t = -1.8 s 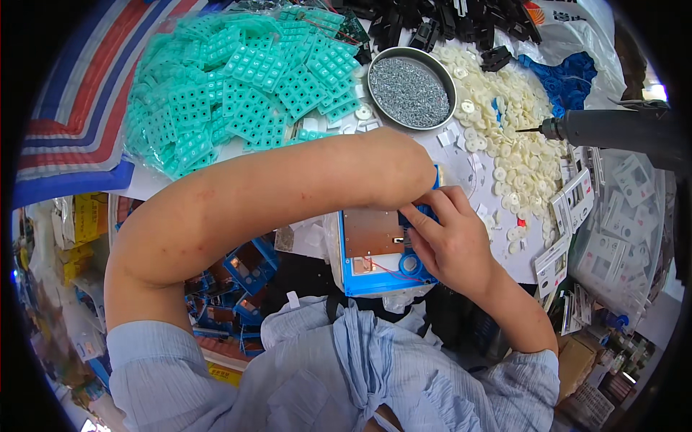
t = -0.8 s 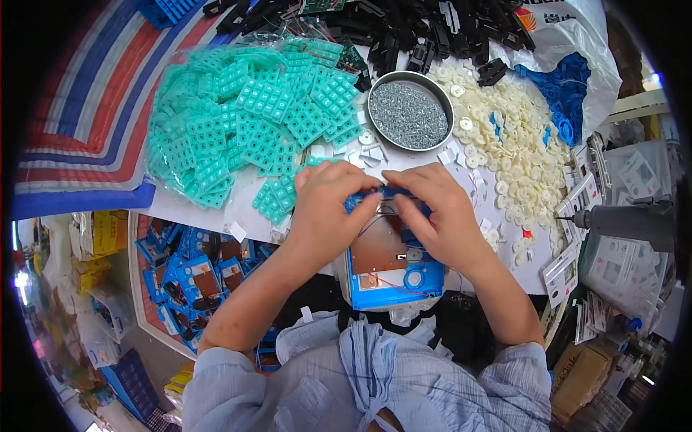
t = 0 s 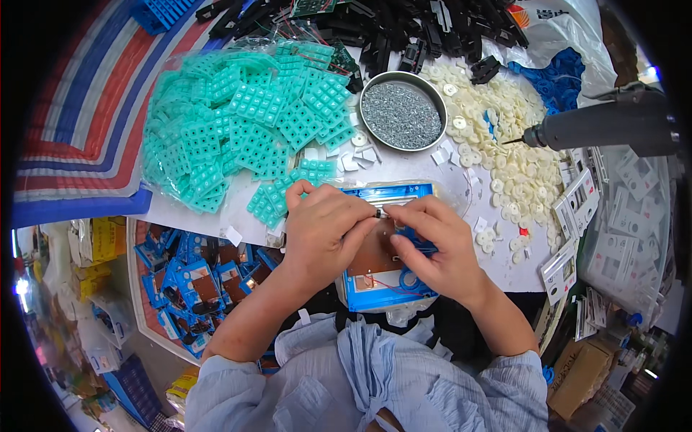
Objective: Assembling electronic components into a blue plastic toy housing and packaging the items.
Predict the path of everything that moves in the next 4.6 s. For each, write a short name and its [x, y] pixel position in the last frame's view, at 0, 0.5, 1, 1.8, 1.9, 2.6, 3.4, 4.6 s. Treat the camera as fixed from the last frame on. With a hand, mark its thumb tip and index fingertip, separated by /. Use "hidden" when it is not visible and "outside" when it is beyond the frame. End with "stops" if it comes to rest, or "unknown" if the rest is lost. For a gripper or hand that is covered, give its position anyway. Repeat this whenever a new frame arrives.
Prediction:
black plastic roller mechanism: [413, 55] [413, 55] [413, 55] [434, 40] [427, 44] [398, 239] [391, 247] [397, 249]
left hand: [368, 222]/[368, 216] [369, 236]/[374, 230] [376, 239]/[381, 231] [374, 234]/[376, 230] [373, 233]/[375, 229] [371, 240]/[375, 233] [376, 241]/[380, 233] [362, 243]/[363, 236]
right hand: [400, 241]/[391, 208] [436, 264]/[427, 226] [413, 267]/[397, 224] [430, 52]/[449, 37] [431, 62]/[447, 47] [413, 243]/[410, 215] [414, 268]/[408, 232] [408, 269]/[405, 229]

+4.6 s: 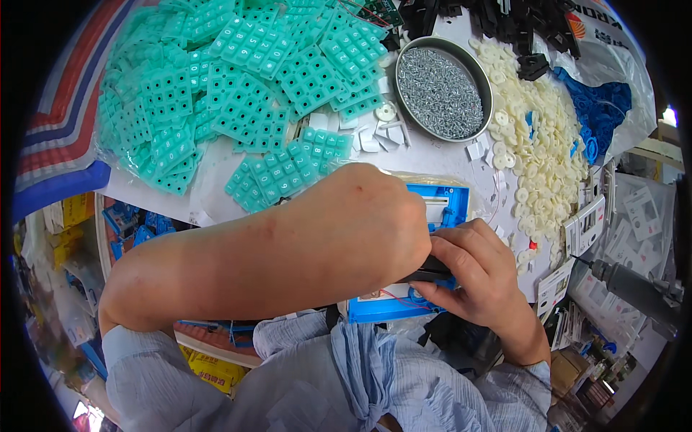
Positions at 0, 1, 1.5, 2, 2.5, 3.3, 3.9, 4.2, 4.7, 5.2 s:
black plastic roller mechanism: [419, 269] [397, 276] [399, 271] [410, 271] [410, 271] [401, 265] [401, 264] [401, 262] [404, 262] [404, 203]
gray electric screwdriver: [640, 294] [640, 294] [640, 294] [640, 294] [617, 319] [580, 328] [555, 342] [537, 362] [591, 330] [675, 216]
left hand: [373, 252]/[375, 241] [362, 288]/[381, 251] [432, 113]/[427, 105] [453, 108]/[443, 102] [416, 253]/[423, 249] [374, 291]/[380, 255] [376, 290]/[389, 255] [374, 287]/[388, 253] [377, 283]/[388, 254] [388, 250]/[379, 188]
right hand: [421, 282]/[429, 242] [417, 300]/[399, 257] [420, 288]/[424, 242] [619, 375]/[653, 344] [629, 379]/[639, 325] [535, 393]/[562, 329] [470, 388]/[502, 346] [426, 386]/[460, 354] [520, 425]/[626, 288] [432, 245]/[433, 197]

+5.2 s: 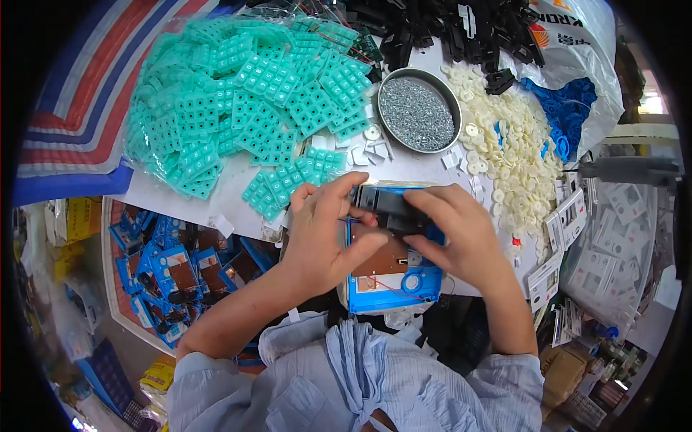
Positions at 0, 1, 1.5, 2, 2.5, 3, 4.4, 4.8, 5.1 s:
blue toy housing with brown circuit board: [395, 249] [397, 248] [401, 249] [412, 245] [412, 245] [412, 245] [306, 280] [173, 275] [147, 272]
black plastic roller mechanism: [391, 207] [390, 201] [392, 201] [380, 202] hidden hidden [215, 247] hidden hidden
gray electric screwdriver: [634, 171] [634, 171] [634, 171] [629, 181] [605, 233] [590, 242] [616, 174] [630, 214] [630, 214]
left hand: [379, 242]/[368, 191] [368, 254]/[382, 208] [366, 238]/[381, 208] [419, 116]/[415, 108] [422, 203]/[422, 197] [421, 215]/[417, 206] [251, 283]/[253, 202] [139, 296]/[135, 284] [168, 276]/[148, 266]
right hand: [417, 239]/[412, 196] [419, 220]/[411, 194] [447, 242]/[443, 193] [613, 163]/[611, 128] [596, 241]/[595, 185] [575, 260]/[570, 197] [643, 208]/[599, 112] [552, 143]/[551, 120] [596, 165]/[598, 155]

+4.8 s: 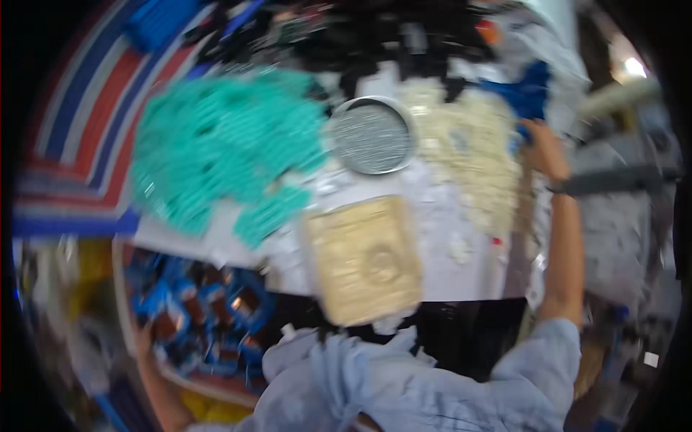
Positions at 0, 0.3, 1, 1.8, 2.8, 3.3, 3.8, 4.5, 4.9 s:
blue toy housing with brown circuit board: [182, 298] [160, 299] hidden hidden hidden hidden hidden hidden hidden
round blue plastic dial: hidden hidden [406, 298] [387, 267] [379, 267] stops
small white plastic gear: hidden hidden hidden hidden [463, 237] [433, 232] [443, 199] [442, 197] [447, 194]
left hand: [153, 324]/[149, 313] [179, 304]/[160, 295] [396, 302]/[394, 308] [367, 329]/[381, 289] [344, 321]/[370, 282] [347, 322]/[373, 281] [287, 124]/[274, 112] [306, 126]/[302, 102] [267, 75]/[261, 74]
right hand: [529, 142]/[524, 119] [580, 154]/[581, 144] [417, 307]/[420, 288] [394, 257]/[397, 250] [439, 225]/[439, 221] [440, 229]/[442, 223] [448, 197]/[451, 196] [447, 194]/[449, 193] [452, 193]/[455, 189]

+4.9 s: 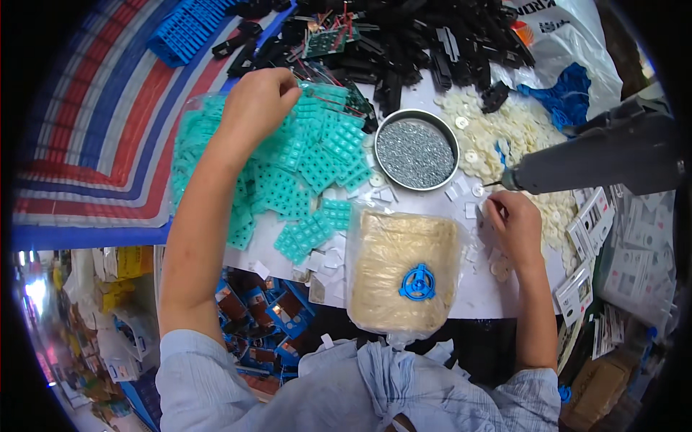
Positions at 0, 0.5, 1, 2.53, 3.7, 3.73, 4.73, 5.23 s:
small white plastic gear: [484, 205] [492, 201] [461, 170] hidden [459, 270] [464, 272] [467, 257] hidden
stack of blue plastic panels: [173, 45] [173, 45] [173, 45] [159, 68] [142, 131] [146, 128] [157, 125] [145, 132]
left hand: [293, 92]/[286, 90] [207, 81]/[197, 84] [182, 63]/[159, 61] [149, 73]/[131, 90] [135, 130]/[140, 134] [125, 138]/[129, 142] [137, 120]/[140, 119] [122, 132]/[127, 132]
right hand: [489, 204]/[492, 199] [496, 204]/[498, 199] [465, 180]/[463, 166] [455, 229]/[450, 217] [476, 278]/[474, 271] [476, 281]/[474, 275] [478, 264]/[475, 257] [472, 268]/[470, 259]

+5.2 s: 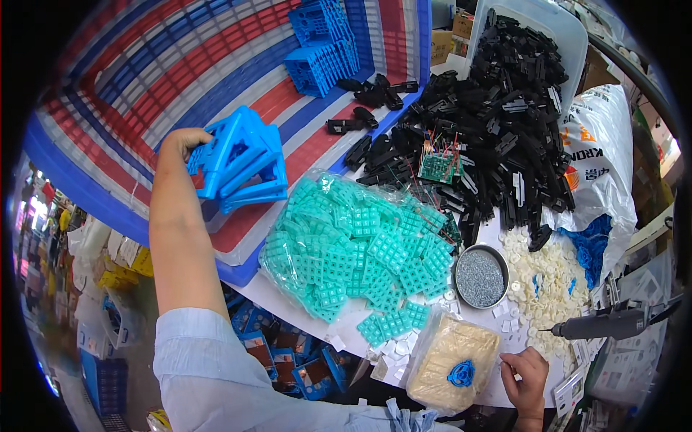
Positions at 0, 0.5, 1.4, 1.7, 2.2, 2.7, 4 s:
stack of blue plastic panels: [240, 162] [259, 185] [261, 198] stops
blue plastic panel with keypad holes: hidden hidden [242, 123] [457, 311] [439, 335] [466, 350] [474, 366]
white printed faceplate: hidden hidden hidden hidden [602, 336] [599, 327] [487, 384]
left hand: [218, 149]/[222, 151] [240, 171]/[246, 170] [235, 103]/[236, 109] [447, 269]/[446, 253] [417, 345]/[416, 319] [450, 356]/[448, 334] [436, 367]/[429, 333]
right hand: [504, 366]/[506, 360] [499, 369]/[500, 363] [498, 381]/[508, 365] [470, 348]/[487, 298] [563, 354]/[568, 343] [611, 328]/[608, 331] [480, 406]/[494, 362]

